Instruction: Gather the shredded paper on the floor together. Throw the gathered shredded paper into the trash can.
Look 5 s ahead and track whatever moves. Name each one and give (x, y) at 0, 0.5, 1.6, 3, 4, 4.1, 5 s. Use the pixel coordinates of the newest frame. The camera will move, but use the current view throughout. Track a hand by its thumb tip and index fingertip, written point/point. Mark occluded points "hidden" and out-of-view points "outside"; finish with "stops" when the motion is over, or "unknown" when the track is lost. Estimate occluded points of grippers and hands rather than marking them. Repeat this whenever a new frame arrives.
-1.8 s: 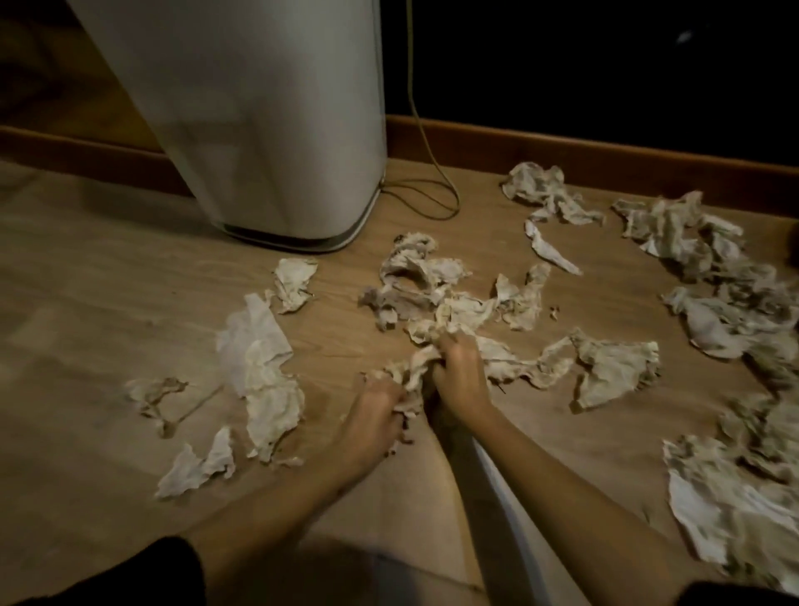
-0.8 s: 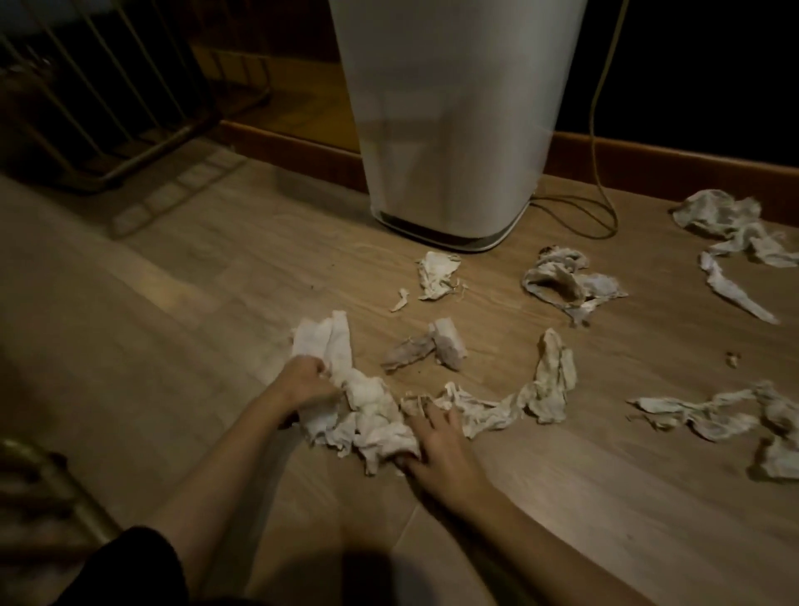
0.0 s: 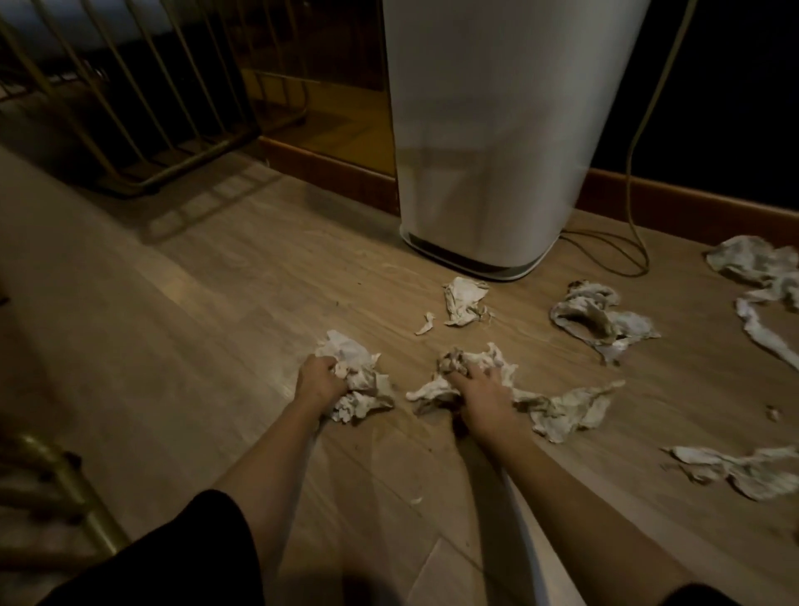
wad of torn white tissue paper: (353, 377) (399, 370) (467, 338) (397, 352) (447, 348) (441, 347) (647, 295)
wad of torn stained tissue paper: (472, 377) (463, 433) (596, 325) (429, 463) (523, 438) (491, 470) outside
left hand: (350, 381)/(341, 383) (380, 365)/(384, 361) (464, 319)/(463, 321) (382, 350)/(381, 331) (434, 351)/(440, 332) (428, 347)/(433, 327) (648, 278)/(658, 280)
right hand: (464, 399)/(447, 369) (416, 445)/(407, 418) (598, 342)/(583, 316) (416, 469)/(397, 451) (544, 452)/(520, 425) (488, 485)/(474, 462) outside

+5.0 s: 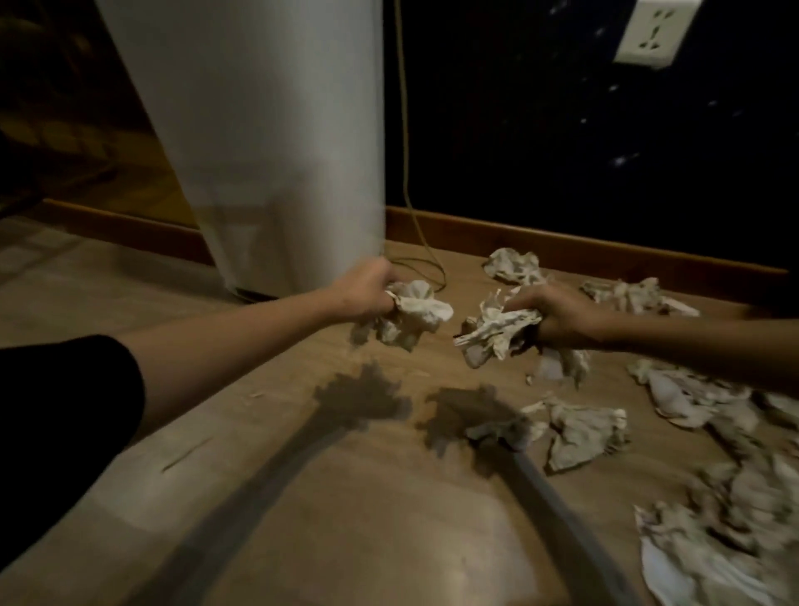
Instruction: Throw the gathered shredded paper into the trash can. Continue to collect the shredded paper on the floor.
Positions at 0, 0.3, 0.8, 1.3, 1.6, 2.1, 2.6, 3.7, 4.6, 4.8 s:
wad of torn white tissue paper: (409, 312) (576, 281) outside outside hidden hidden hidden hidden hidden hidden
wad of torn stained tissue paper: (502, 330) (622, 300) outside outside hidden hidden hidden hidden hidden hidden
large bunch of crumpled beige tissue paper: (718, 537) (718, 537) (718, 537) (718, 537) (718, 537) (718, 537) (718, 537) (718, 537) (718, 537) (655, 551)
left hand: (394, 301)/(404, 301) (564, 279)/(570, 284) outside outside outside (394, 282)/(403, 276) (246, 409)/(252, 393) (514, 441)/(517, 448) (645, 463)/(638, 451) (593, 433)/(606, 443)
right hand: (506, 345)/(492, 326) (648, 312)/(630, 290) outside outside outside (470, 304)/(469, 293) (346, 377)/(345, 372) (566, 400)/(560, 396) (743, 567)/(768, 564) (671, 550)/(708, 529)

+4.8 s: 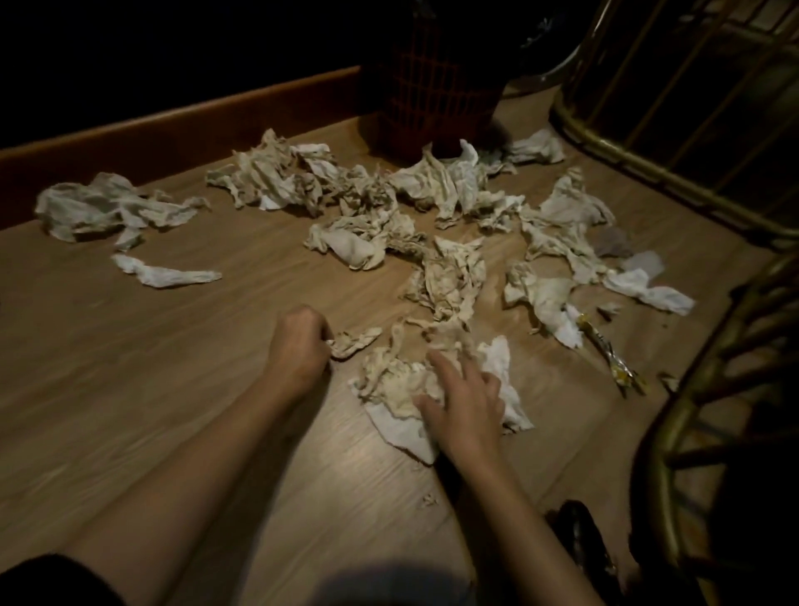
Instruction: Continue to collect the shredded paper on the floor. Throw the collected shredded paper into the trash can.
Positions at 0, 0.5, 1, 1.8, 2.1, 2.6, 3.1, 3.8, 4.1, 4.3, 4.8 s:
large bunch of crumpled beige tissue paper: (418, 387) (440, 303) (422, 297) (486, 172) (536, 176) (522, 251) outside hidden hidden hidden hidden
bunch of crumpled tissue strips: (443, 182) (443, 182) (443, 182) (443, 182) (443, 182) (443, 182) (443, 182) (443, 182) (488, 200) (504, 222) (554, 183)
wad of white tissue scraps: (643, 287) (643, 287) (643, 287) (643, 287) (643, 287) (643, 287) (643, 287) (643, 287) (643, 287) (643, 287) (597, 246)
left hand: (311, 346)/(329, 343) (441, 498)/(449, 499) (430, 403)/(442, 401) (388, 346)/(399, 342) (395, 298)/(385, 285) (427, 279)/(439, 287) outside (400, 128)/(414, 118) (496, 202)/(496, 174) (497, 225)/(504, 222) (539, 175)/(560, 156)
right hand: (422, 391)/(432, 348) (485, 291)/(472, 272) (451, 298)/(445, 282) (498, 167)/(483, 146) (545, 172)/(531, 157) (521, 276)/(510, 254) outside (443, 69)/(435, 73) (543, 211)/(553, 200) (549, 255)/(582, 244) (603, 230)/(590, 218)

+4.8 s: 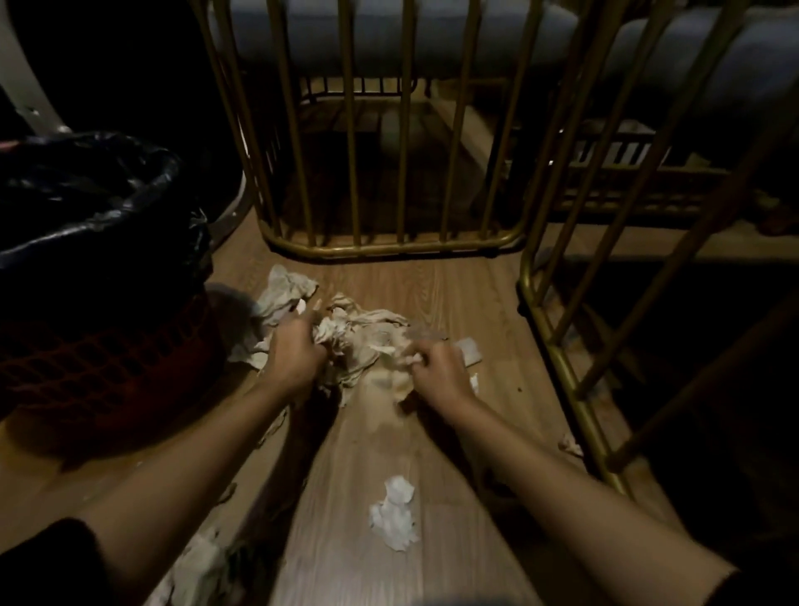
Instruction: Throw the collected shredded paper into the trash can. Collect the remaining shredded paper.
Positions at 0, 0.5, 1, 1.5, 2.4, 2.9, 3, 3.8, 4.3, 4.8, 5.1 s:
bunch of crumpled tissue strips: (337, 340) (359, 338) (399, 404) (392, 477) (385, 444) (326, 464) (323, 465) (239, 534) (127, 492) (167, 479) (229, 399)
wad of white tissue scraps: (418, 360) (434, 384) (513, 438) (461, 496) (481, 524) (472, 487) (465, 497) outside (250, 434) (248, 421) (256, 354)
yellow and silver foil wrapper: (534, 481) (534, 481) (500, 490) (470, 569) outside outside outside outside (223, 430) hidden hidden
left hand: (318, 349)/(321, 314) (385, 356)/(374, 333) (413, 428)/(402, 405) (406, 501)/(405, 486) (390, 464)/(421, 444) (323, 492)/(359, 462) (318, 494)/(357, 462) outside/(260, 535) (111, 551)/(133, 482) (149, 491)/(165, 470) (216, 405)/(230, 384)
right hand: (420, 362)/(399, 356) (429, 393)/(415, 387) (536, 446)/(534, 419) (501, 493)/(480, 484) (493, 563)/(481, 518) (495, 487)/(488, 468) (471, 511)/(470, 464) outside (274, 427)/(260, 420) (272, 415)/(254, 409) (263, 357)/(260, 340)

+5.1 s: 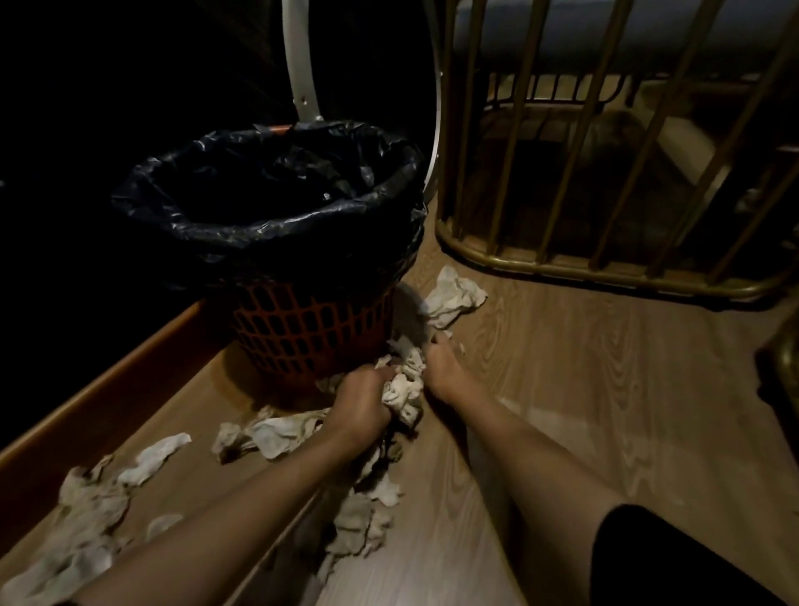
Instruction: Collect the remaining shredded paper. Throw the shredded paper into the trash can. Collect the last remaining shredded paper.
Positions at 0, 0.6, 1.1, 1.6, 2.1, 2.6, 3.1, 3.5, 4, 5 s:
bunch of crumpled tissue strips: (393, 394) (427, 433) (389, 462) (195, 59) hidden hidden hidden hidden hidden hidden
wad of white tissue scraps: (415, 352) (437, 318) (432, 376) (269, 78) hidden hidden hidden hidden hidden hidden
bunch of stained tissue with a white strip: (81, 525) (81, 525) (81, 525) (81, 525) (81, 525) (81, 525) (81, 525) (81, 525) (93, 585) (81, 550)
left hand: (384, 397)/(399, 380) (406, 451)/(447, 423) (371, 475)/(420, 454) (254, 113)/(238, 24) (139, 282)/(161, 269) (283, 445)/(292, 392) (245, 490)/(262, 488) outside/(296, 588) outside outside/(5, 598)
right hand: (426, 359)/(425, 341) (443, 329)/(440, 323) (458, 400)/(456, 404) (275, 104)/(290, 99) (302, 279)/(275, 268) (322, 479)/(317, 444) (374, 464)/(362, 474) outside/(321, 597) (390, 578)/(359, 544) (103, 550)/(55, 519)

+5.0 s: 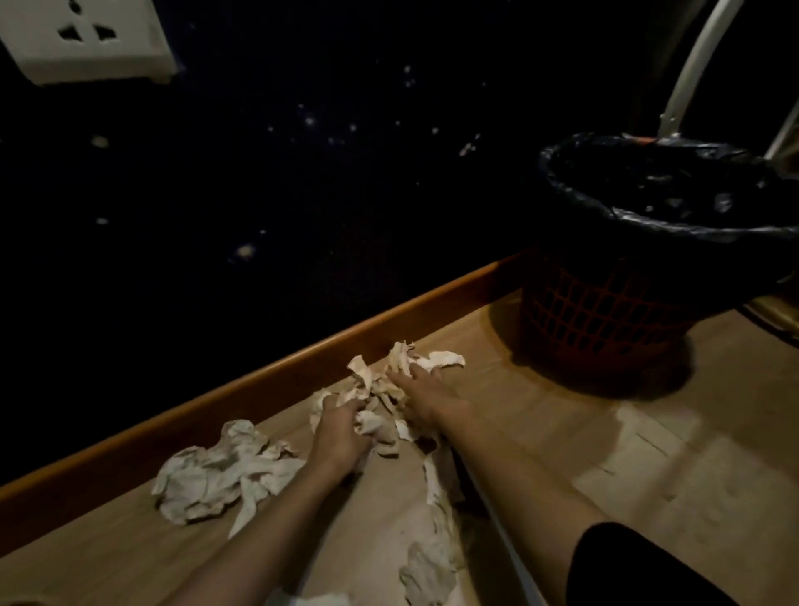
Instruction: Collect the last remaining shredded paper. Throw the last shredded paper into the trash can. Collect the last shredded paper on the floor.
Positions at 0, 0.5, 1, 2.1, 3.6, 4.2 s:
bunch of stained tissue with a white strip: (381, 394) (432, 388) (721, 68) hidden hidden hidden
small clump of crumpled white tissue: (225, 475) (225, 475) (225, 475) (225, 475) (242, 480) (372, 389)
left hand: (372, 435)/(363, 397) (403, 396)/(416, 386) (669, 105)/(662, 94) (440, 570)/(452, 498) (200, 513)/(222, 475) (341, 412)/(362, 396)
right hand: (410, 401)/(388, 367) (455, 396)/(448, 365) (719, 114)/(709, 103) (481, 457)/(468, 439) (267, 512)/(258, 492) (391, 391)/(382, 389)

